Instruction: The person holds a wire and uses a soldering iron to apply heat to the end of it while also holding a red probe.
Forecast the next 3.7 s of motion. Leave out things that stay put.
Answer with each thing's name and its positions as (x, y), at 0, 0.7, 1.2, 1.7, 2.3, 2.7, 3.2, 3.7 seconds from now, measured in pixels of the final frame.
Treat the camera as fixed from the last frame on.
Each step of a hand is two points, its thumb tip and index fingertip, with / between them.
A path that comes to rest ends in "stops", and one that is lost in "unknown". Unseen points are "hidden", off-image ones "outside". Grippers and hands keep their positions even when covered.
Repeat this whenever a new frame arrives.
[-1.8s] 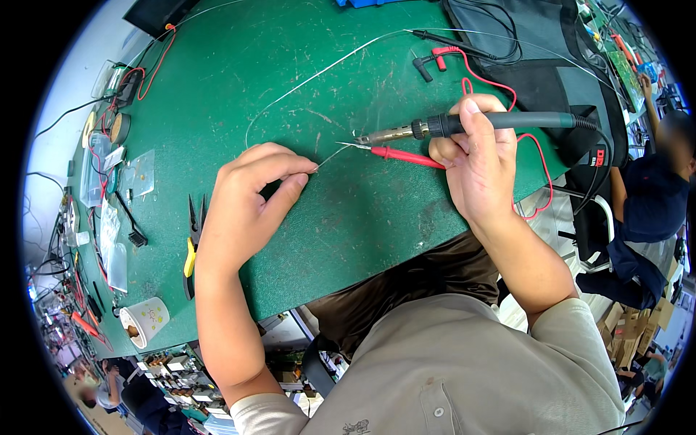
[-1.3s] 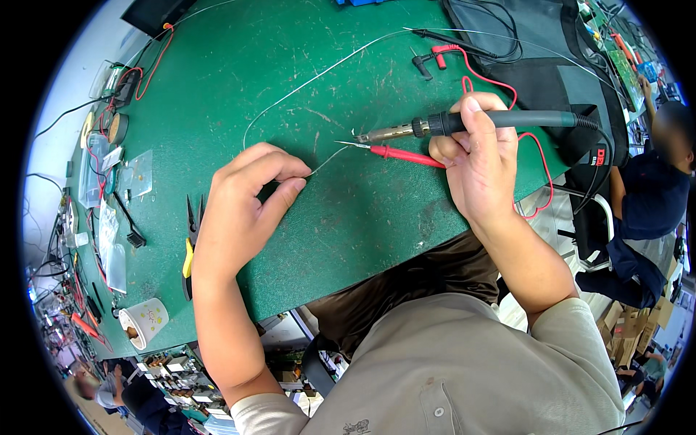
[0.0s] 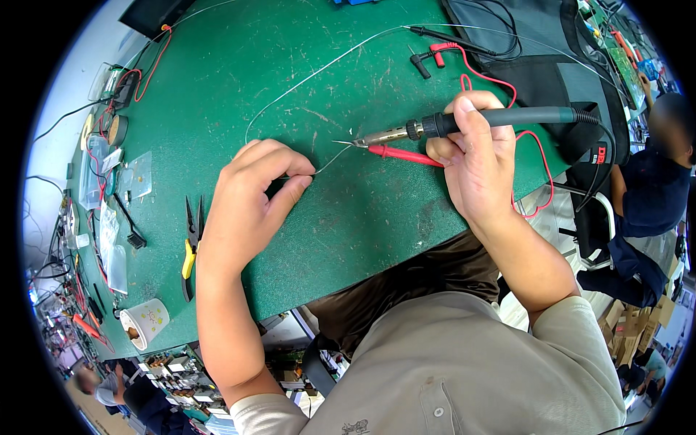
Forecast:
left hand: (299, 182)/(300, 169) (299, 180)/(300, 170) (296, 179)/(297, 169) (301, 180)/(302, 167) (300, 180)/(301, 169) (301, 179)/(303, 166) (302, 179)/(303, 166) (288, 179)/(286, 169)

